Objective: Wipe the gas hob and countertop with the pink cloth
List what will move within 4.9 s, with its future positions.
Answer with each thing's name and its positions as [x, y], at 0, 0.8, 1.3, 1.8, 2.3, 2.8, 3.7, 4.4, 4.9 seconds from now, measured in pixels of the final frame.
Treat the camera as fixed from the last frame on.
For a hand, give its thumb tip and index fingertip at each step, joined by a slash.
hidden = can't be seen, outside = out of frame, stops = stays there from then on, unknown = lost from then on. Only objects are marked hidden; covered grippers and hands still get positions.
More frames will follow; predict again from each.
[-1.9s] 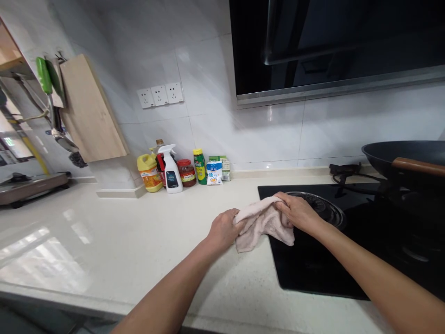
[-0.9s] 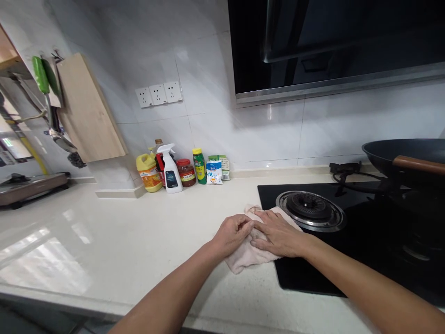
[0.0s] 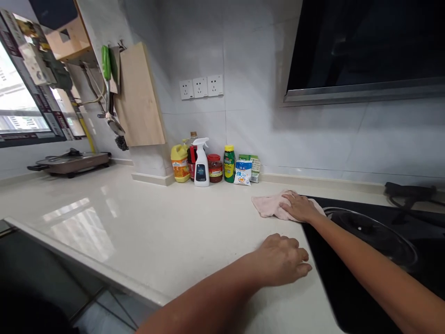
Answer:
pink cloth: [281, 206] [305, 302] [313, 243] [290, 207] [294, 223] [353, 277] [308, 239] [283, 217] [298, 322]
left hand: [309, 268]/[300, 266] [300, 240]/[298, 240] [303, 247]/[299, 247] [305, 254]/[299, 253] [303, 250]/[297, 250] [303, 251]/[300, 253] [303, 240]/[301, 237] [300, 238]/[296, 232] [306, 243]/[303, 238]
right hand: [281, 203]/[283, 196] [312, 300]/[303, 280] [311, 240]/[308, 230] [289, 204]/[294, 198] [293, 224]/[294, 215] [368, 286]/[357, 260] unknown

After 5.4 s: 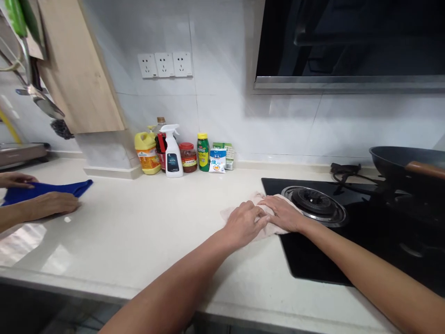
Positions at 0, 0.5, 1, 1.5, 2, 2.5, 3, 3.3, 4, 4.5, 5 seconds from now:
pink cloth: [263, 219] [265, 223] [270, 230] [271, 235] [234, 273] [229, 213] [248, 190] [255, 204] [225, 246] [220, 205] [254, 185]
left hand: [268, 218]/[267, 217] [267, 214]/[263, 206] [285, 235]/[271, 212] [279, 250]/[276, 230] [241, 261]/[236, 245] [244, 203]/[232, 193] [258, 183]/[247, 178] [266, 198]/[258, 190] [239, 232]/[233, 216] [232, 195]/[220, 189] [263, 178]/[253, 176]
right hand: [261, 216]/[257, 207] [265, 214]/[261, 209] [289, 199]/[283, 198] [291, 207]/[287, 211] [288, 212]/[285, 217] [281, 212]/[278, 212] [278, 209]/[276, 207] [283, 199]/[279, 203] [281, 213]/[279, 210] [277, 217]/[279, 210] [276, 215]/[278, 208]

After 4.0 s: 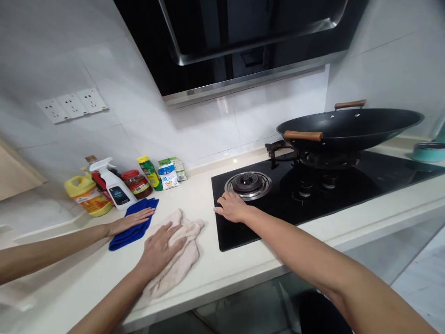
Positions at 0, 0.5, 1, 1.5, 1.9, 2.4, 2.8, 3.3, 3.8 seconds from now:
pink cloth: [172, 258] [171, 222] [204, 190] [204, 208] [205, 251] [218, 238] [251, 218] [238, 230] [245, 233]
left hand: [181, 240]/[180, 227] [179, 208]/[171, 207] [209, 181]/[203, 182] [208, 199]/[206, 194] [211, 234]/[210, 223] [223, 217]/[223, 211] [268, 200]/[266, 188] [216, 204]/[216, 202] [213, 213]/[217, 214]
right hand: [214, 208]/[218, 205] [212, 213]/[219, 205] [211, 212]/[218, 203] [211, 200]/[216, 201] [213, 194]/[218, 200] [213, 181]/[217, 186] [224, 176]/[227, 184] [216, 211]/[221, 208] [226, 235]/[220, 219]

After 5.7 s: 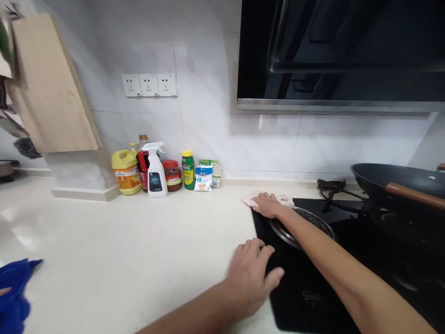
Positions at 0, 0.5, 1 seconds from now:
pink cloth: [268, 202] [278, 252] [344, 269]
left hand: [281, 274]/[276, 253] [255, 239]/[257, 229] [261, 245]/[263, 242]
right hand: [254, 207]/[253, 201] [259, 277]/[256, 259] [329, 269]/[320, 252]

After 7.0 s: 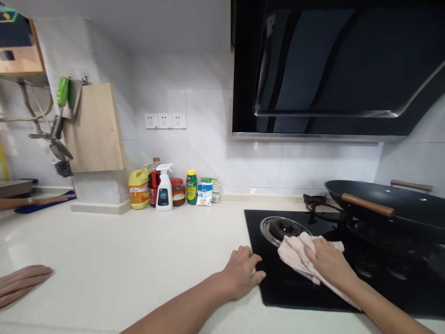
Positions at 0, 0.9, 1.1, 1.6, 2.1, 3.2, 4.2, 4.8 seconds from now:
pink cloth: [309, 260] [269, 254] [272, 257] [267, 261] [266, 261] [266, 292] [268, 279] [270, 279]
left hand: [263, 274]/[263, 262] [254, 258]/[256, 250] [256, 254]/[257, 250] [250, 241]/[251, 242] [249, 240]/[251, 242] [251, 243]/[254, 244] [267, 263]/[262, 239] [271, 280]/[267, 248]
right hand: [307, 250]/[308, 250] [260, 244]/[264, 243] [262, 254]/[265, 246] [261, 265]/[257, 255] [262, 266]/[258, 255] [259, 299]/[257, 281] [262, 242]/[260, 244] [263, 241]/[266, 251]

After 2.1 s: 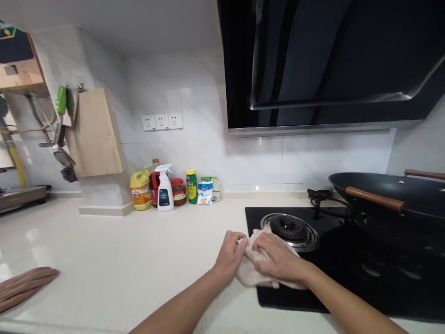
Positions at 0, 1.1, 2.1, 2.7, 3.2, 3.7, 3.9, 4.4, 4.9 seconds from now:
pink cloth: [263, 261] [262, 294] [264, 280] [268, 279] [268, 281] [268, 280] [265, 274] [254, 261] [268, 299]
left hand: [245, 240]/[248, 241] [248, 242]/[251, 243] [264, 263]/[259, 239] [267, 281]/[265, 247] [259, 268]/[265, 249] [267, 282]/[261, 249] [257, 268]/[259, 246] [256, 266]/[252, 249] [272, 300]/[265, 272]
right hand: [259, 266]/[256, 255] [254, 301]/[252, 282] [258, 241]/[257, 243] [261, 240]/[265, 250] [261, 241]/[262, 247] [263, 243]/[269, 250] [263, 240]/[268, 247] [265, 235]/[267, 241] [265, 232]/[268, 241]

